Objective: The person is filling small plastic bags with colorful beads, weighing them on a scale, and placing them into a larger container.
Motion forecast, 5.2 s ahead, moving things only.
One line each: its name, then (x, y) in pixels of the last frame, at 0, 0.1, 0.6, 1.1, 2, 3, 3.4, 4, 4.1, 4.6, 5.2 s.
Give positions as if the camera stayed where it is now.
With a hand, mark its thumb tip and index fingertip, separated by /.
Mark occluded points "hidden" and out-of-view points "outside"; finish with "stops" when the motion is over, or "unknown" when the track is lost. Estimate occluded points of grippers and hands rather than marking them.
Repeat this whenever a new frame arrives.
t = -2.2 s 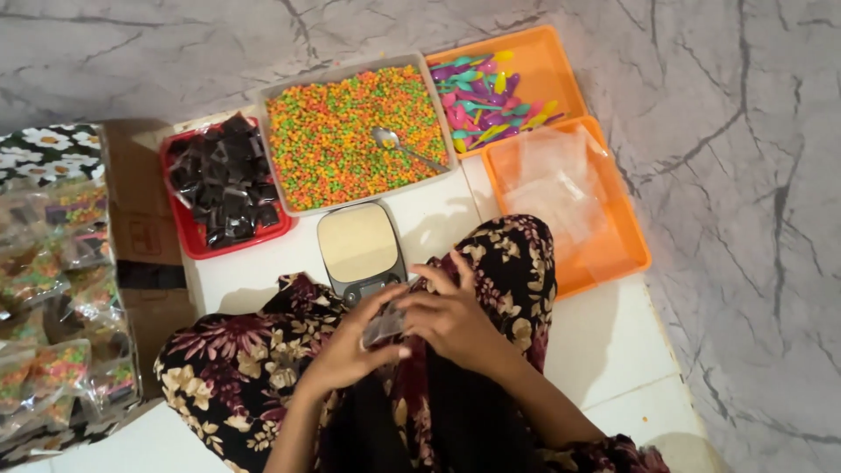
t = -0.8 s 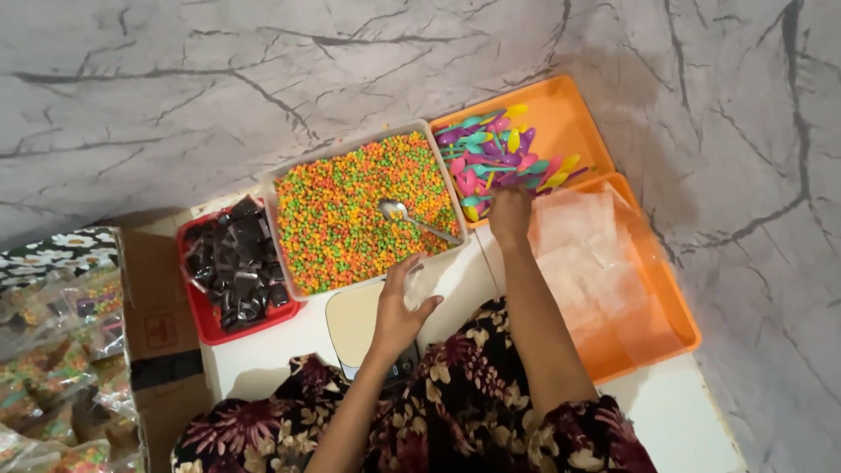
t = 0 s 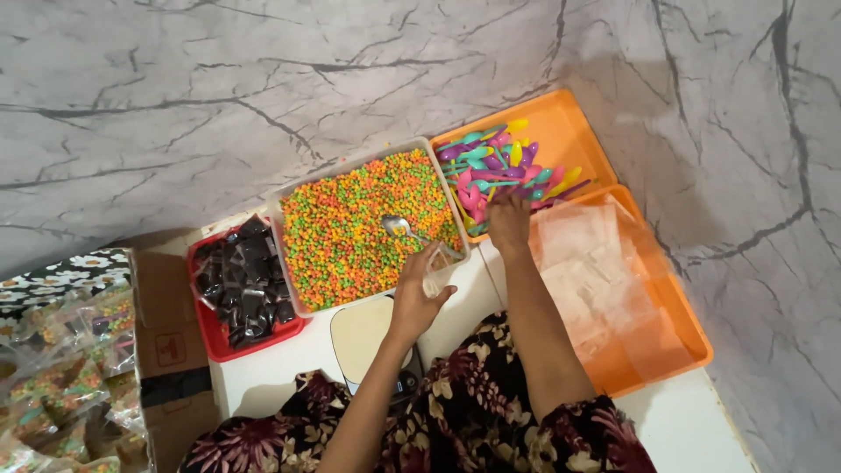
small clear plastic bag: (440, 268) (439, 270) (393, 323) (362, 360) (331, 353) (317, 308) (323, 273) (333, 261) (322, 269) (308, 290) (340, 251)
small teal plastic spoon: hidden hidden (423, 287) (356, 365) (333, 356) (319, 306) hidden hidden hidden (311, 287) hidden
metal spoon: (417, 235) (417, 235) (417, 235) (417, 235) (413, 234) (404, 239) (397, 218) (371, 221) (401, 222) (396, 243) (337, 249)
left hand: (457, 290)/(439, 240) (456, 292)/(436, 244) (404, 348)/(382, 306) (384, 378)/(365, 330) (348, 362)/(326, 333) (339, 317)/(301, 289) (343, 288)/(305, 258) (357, 275)/(316, 238) (348, 275)/(309, 245) (338, 295)/(293, 268) (360, 264)/(327, 233)
right hand: (495, 217)/(489, 217) (491, 216)/(489, 210) (446, 293)/(430, 280) (373, 353)/(363, 344) (437, 261)/(429, 254) (407, 223)/(404, 220) (414, 195)/(416, 181) (372, 214)/(361, 189) (399, 213)/(392, 192) (408, 223)/(410, 213) (327, 253)/(307, 236)

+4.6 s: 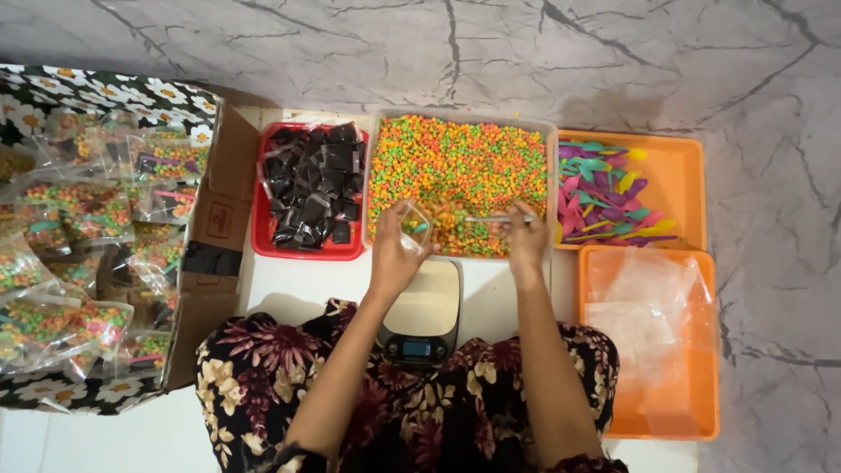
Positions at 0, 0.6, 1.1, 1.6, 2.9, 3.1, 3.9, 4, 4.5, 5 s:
small clear plastic bag: (415, 229) (459, 206) (415, 221) (434, 213) (405, 231) (412, 210) (436, 204) (435, 221) (424, 262) (419, 285)
small teal plastic spoon: (419, 227) hidden hidden hidden (416, 237) hidden hidden hidden hidden (426, 291)
metal spoon: (484, 219) (482, 205) (497, 208) (514, 196) (513, 227) (503, 221) (517, 209) (508, 225) (479, 218) (479, 218)
left hand: (441, 247)/(412, 201) (471, 227)/(456, 183) (442, 240)/(416, 191) (452, 241)/(431, 191) (403, 209)/(402, 186) (436, 230)/(412, 178) (455, 220)/(436, 192) (450, 229)/(437, 200) (418, 249)/(421, 208) (324, 298)/(327, 294)
right hand: (515, 208)/(517, 199) (481, 206)/(474, 181) (521, 207)/(522, 198) (557, 185)/(561, 172) (528, 218)/(524, 213) (538, 216)/(535, 210) (547, 220)/(551, 204) (536, 233)/(544, 218) (436, 261)/(422, 232) (454, 283)/(454, 279)

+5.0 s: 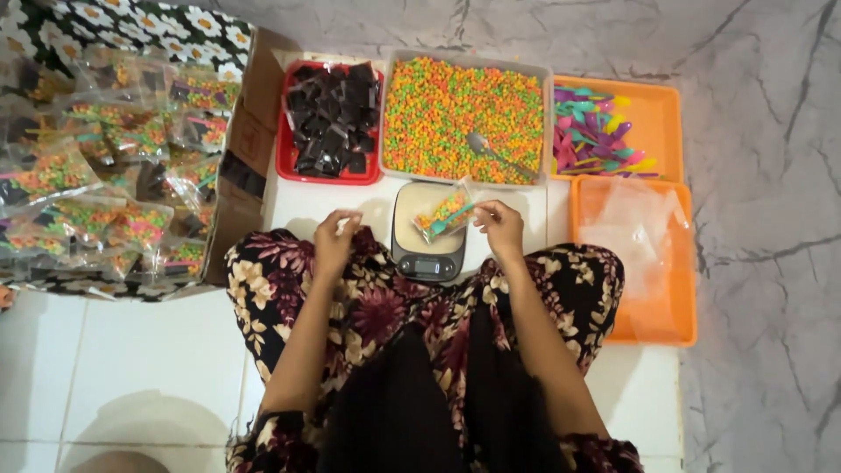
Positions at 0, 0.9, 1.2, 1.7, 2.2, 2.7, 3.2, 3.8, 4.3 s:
small clear plastic bag: (443, 214) (432, 222) (432, 222) (431, 220) (451, 191) (451, 171) (455, 165) (465, 154) (469, 151)
small teal plastic spoon: (449, 219) (434, 222) (434, 222) (437, 223) (459, 200) (457, 178) (460, 174) (466, 165) (469, 163)
metal spoon: (498, 155) (498, 155) (498, 155) (498, 155) (504, 165) (505, 156) (530, 130) (525, 137) (520, 145)
left hand: (360, 218)/(362, 215) (354, 227)/(352, 216) (356, 228)/(355, 217) (422, 248)/(408, 192) (458, 215)/(445, 182) (456, 194)/(443, 164) (454, 193)/(442, 164) (466, 187)/(452, 156) (469, 185)/(458, 156)
right hand: (476, 212)/(476, 209) (487, 218)/(491, 209) (484, 220)/(487, 211) (456, 219)/(456, 215) (529, 185)/(534, 188) (523, 176)/(521, 173) (568, 122)/(570, 120) (559, 122)/(560, 118) (559, 131)/(566, 126)

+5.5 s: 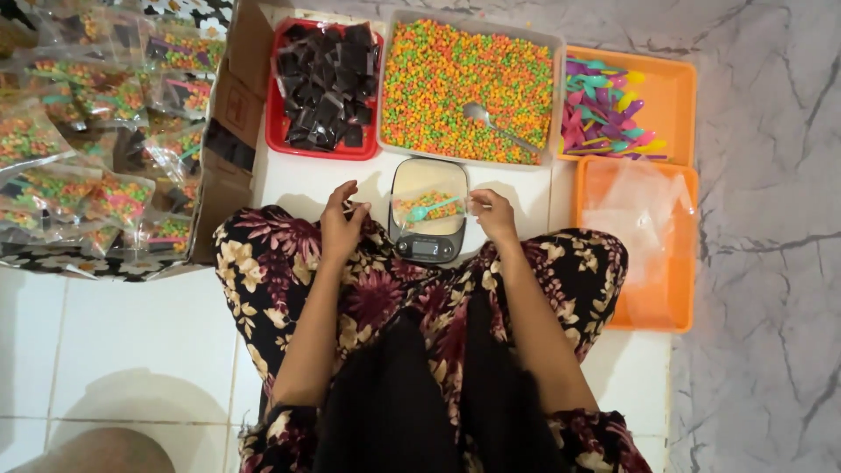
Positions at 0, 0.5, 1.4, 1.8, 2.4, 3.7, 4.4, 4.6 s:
small clear plastic bag: (431, 206) (427, 208) (424, 201) (401, 140) (354, 114) (430, 211) stops
dark brown sachet: hidden hidden hidden hidden (299, 95) (432, 207) (436, 222) (432, 222)
left hand: (368, 204)/(355, 181) (369, 212)/(362, 194) (364, 200)/(361, 187) (326, 124)/(319, 115) (327, 114)/(316, 103) (430, 203)/(428, 199) (436, 219)/(428, 219) (424, 217)/(417, 215)
right hand: (471, 204)/(471, 193) (489, 201)/(490, 190) (457, 197)/(458, 190) (432, 153)/(432, 146) (378, 128)/(372, 122) (446, 213)/(443, 214) (448, 225)/(445, 226) (449, 224)/(445, 225)

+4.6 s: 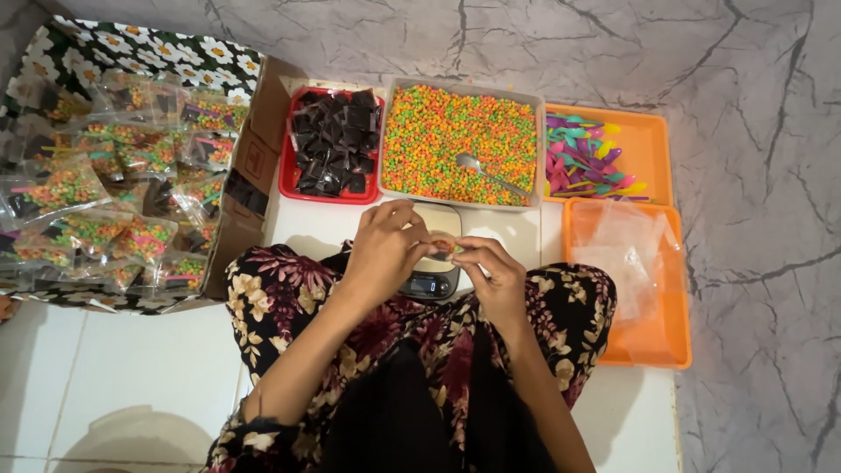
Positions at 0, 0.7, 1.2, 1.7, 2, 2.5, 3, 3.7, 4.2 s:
small clear plastic bag: (442, 248) (442, 255) (448, 255) (450, 258) (443, 265) (444, 285) (451, 293) (443, 283) (427, 266)
small teal plastic spoon: hidden hidden hidden hidden hidden (448, 289) (456, 298) (447, 287) (423, 273)
dark brown sachet: (440, 255) (442, 261) (441, 259) (440, 257) (440, 256) (426, 266) (434, 267) (425, 265) (416, 252)
left hand: (433, 251)/(427, 249) (439, 255)/(433, 248) (443, 244)/(443, 244) (445, 245)/(447, 252) (454, 273)/(457, 248) (458, 269)/(455, 254) (456, 272)/(456, 260) (451, 268)/(450, 254) (428, 260)/(428, 243)
right hand: (456, 257)/(452, 258) (457, 257)/(453, 259) (448, 266)/(445, 252) (455, 263)/(442, 259) (458, 266)/(447, 261) (464, 264)/(466, 253) (463, 268)/(473, 244) (456, 264)/(468, 238) (452, 255)/(465, 226)

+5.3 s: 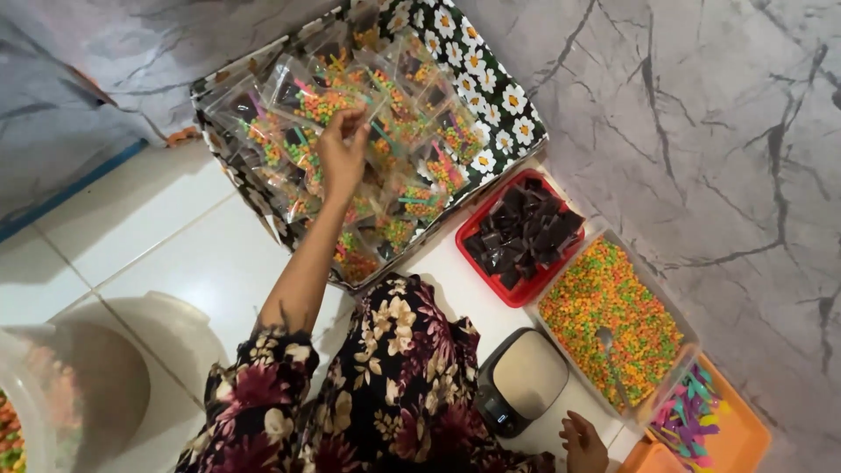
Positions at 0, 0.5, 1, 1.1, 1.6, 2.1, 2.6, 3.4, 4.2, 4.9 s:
small clear plastic bag: (335, 105) (373, 129) stops
small clear plastic bag: hidden hidden hidden hidden hidden outside outside outside outside (602, 471)
left hand: (367, 129)/(364, 110) (361, 148)/(372, 98) (502, 349)/(512, 323) (492, 367)/(502, 343) (496, 367)/(485, 361) (496, 374)/(496, 364) (536, 406)/(542, 383) outside outside/(627, 448) (555, 461)/(596, 444)
right hand: (568, 424)/(569, 418) (568, 426)/(568, 420) (564, 410)/(567, 404) (568, 407)/(574, 401) outside outside outside (594, 459)/(592, 437) outside outside

